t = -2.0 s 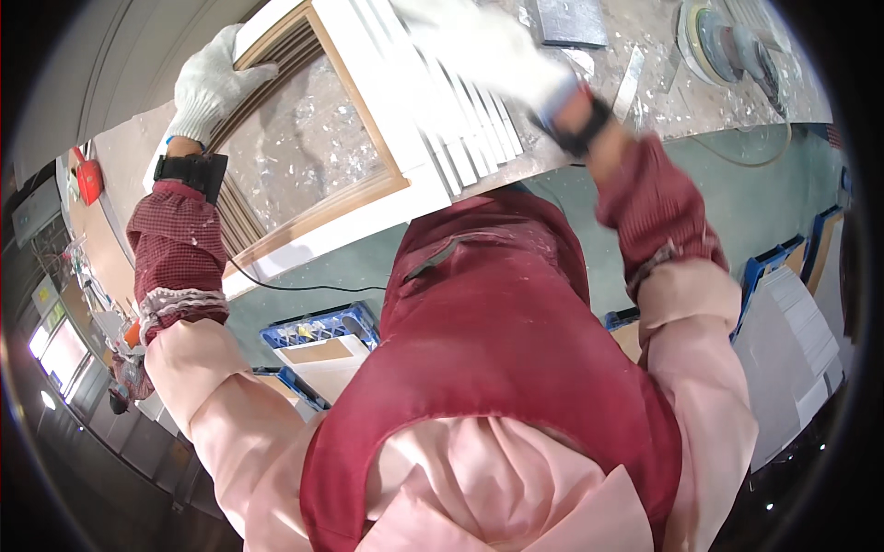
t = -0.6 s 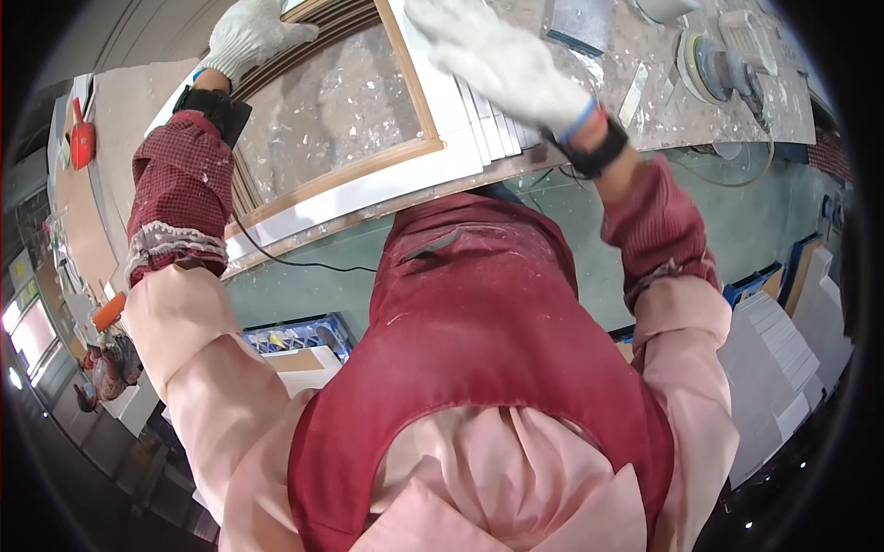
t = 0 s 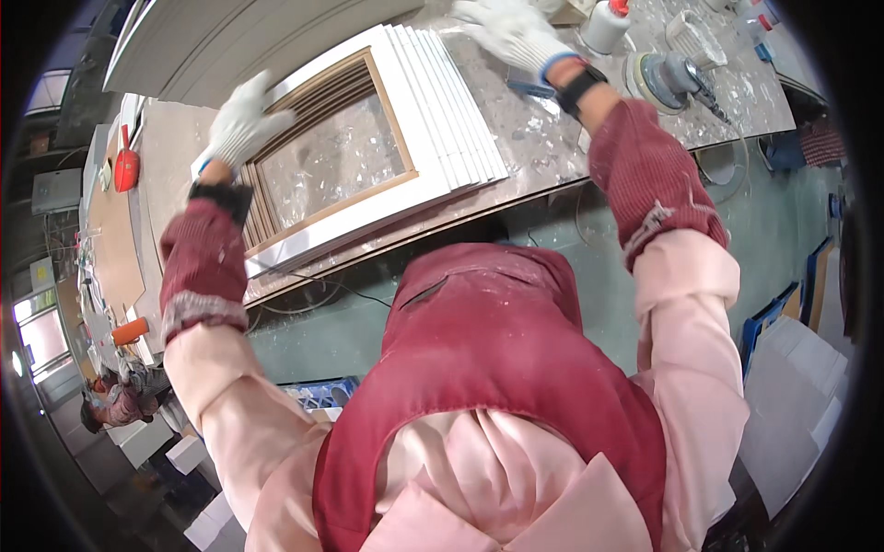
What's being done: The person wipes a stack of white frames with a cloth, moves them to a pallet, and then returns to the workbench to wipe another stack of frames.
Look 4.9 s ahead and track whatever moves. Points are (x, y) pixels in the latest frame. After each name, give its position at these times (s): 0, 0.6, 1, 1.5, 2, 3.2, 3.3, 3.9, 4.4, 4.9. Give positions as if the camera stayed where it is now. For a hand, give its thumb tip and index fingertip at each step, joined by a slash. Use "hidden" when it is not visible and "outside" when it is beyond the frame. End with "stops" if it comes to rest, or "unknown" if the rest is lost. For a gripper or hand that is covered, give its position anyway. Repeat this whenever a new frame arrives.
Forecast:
stack of white frames: (338, 152) (323, 160) (338, 159) (351, 154) (332, 155) (338, 133) (341, 135) (313, 107) (323, 152) (351, 135)
grey wiping cloth: (552, 14) (543, 32) stops
left hand: (290, 111)/(267, 75) (217, 239)/(224, 233) (235, 230)/(249, 223) (242, 188)/(256, 192) (228, 199)/(232, 198) (225, 173)/(237, 167) (231, 173)/(241, 168) (205, 196)/(191, 186) (179, 252)/(155, 238) (229, 220)/(197, 134)
right hand: (471, 27)/(475, 25) (468, 113)/(468, 83) (490, 92)/(478, 86) (438, 55)/(447, 65) (447, 45)/(454, 45) (387, 30)/(415, 41) (397, 31)/(427, 39) (459, 16)/(462, 4) (496, 59)/(487, 37) (489, 65)/(485, 31)

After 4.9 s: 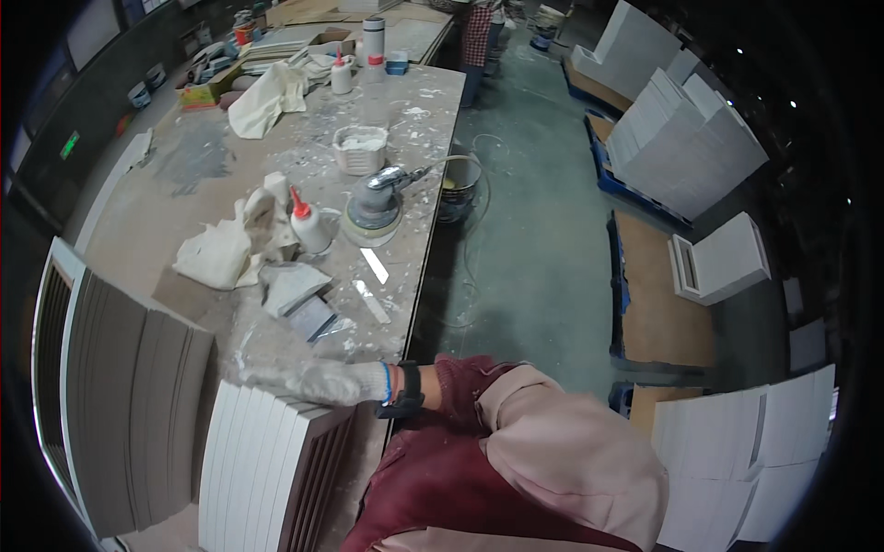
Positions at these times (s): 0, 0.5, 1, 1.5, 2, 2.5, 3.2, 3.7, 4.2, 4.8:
stack of white frames: (276, 476) (269, 487) (289, 492) (306, 498) (311, 500) (331, 513) (309, 502) (323, 510) (325, 516) (330, 520)
grey wiping cloth: (291, 286) (291, 286) (291, 286) (291, 286) (291, 286) (291, 286) (291, 286) (271, 300) (269, 452) (285, 422)
left hand: outside/(196, 546) (281, 549)/(194, 506) outside outside outside outside outside outside stops
right hand: (287, 371)/(261, 343) (296, 418)/(250, 407) (295, 406)/(255, 411) (315, 441)/(257, 414) (312, 430)/(261, 415) (303, 296)/(284, 273) (305, 440)/(258, 431) (275, 329)/(255, 298) (297, 437)/(259, 441) (302, 426)/(279, 419)

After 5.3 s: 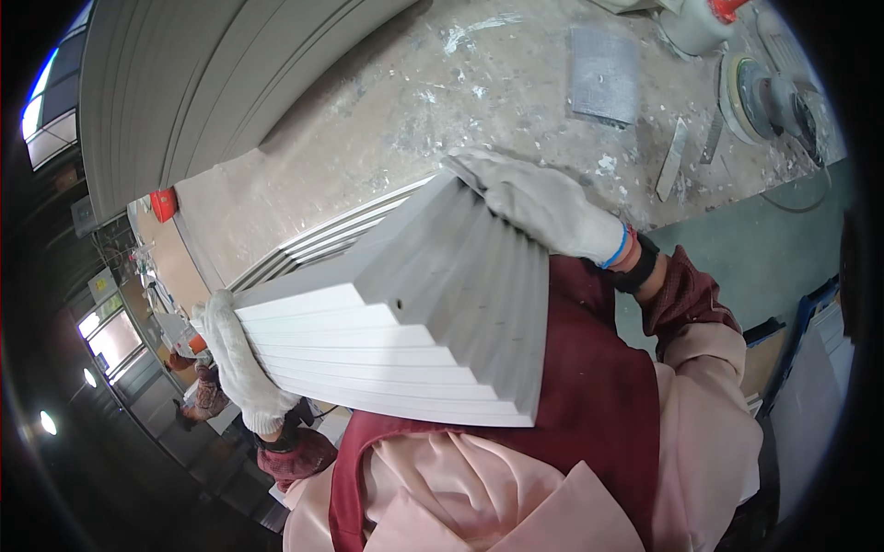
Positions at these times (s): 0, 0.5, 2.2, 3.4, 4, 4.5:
stack of white frames: (394, 310) (376, 296) (352, 312) (379, 319) (376, 325) (384, 302)
grey wiping cloth: (466, 174) (491, 185) (499, 261) (474, 282) (442, 187) (481, 173)
left hand: (298, 339)/(218, 305) (299, 339)/(213, 299) (296, 338)/(219, 309) (288, 350)/(226, 324) stops
right hand: (482, 215)/(443, 181) (504, 217)/(471, 193) (496, 341)/(490, 321) (528, 336)/(503, 308) (472, 248)/(439, 192) (496, 220)/(457, 191)

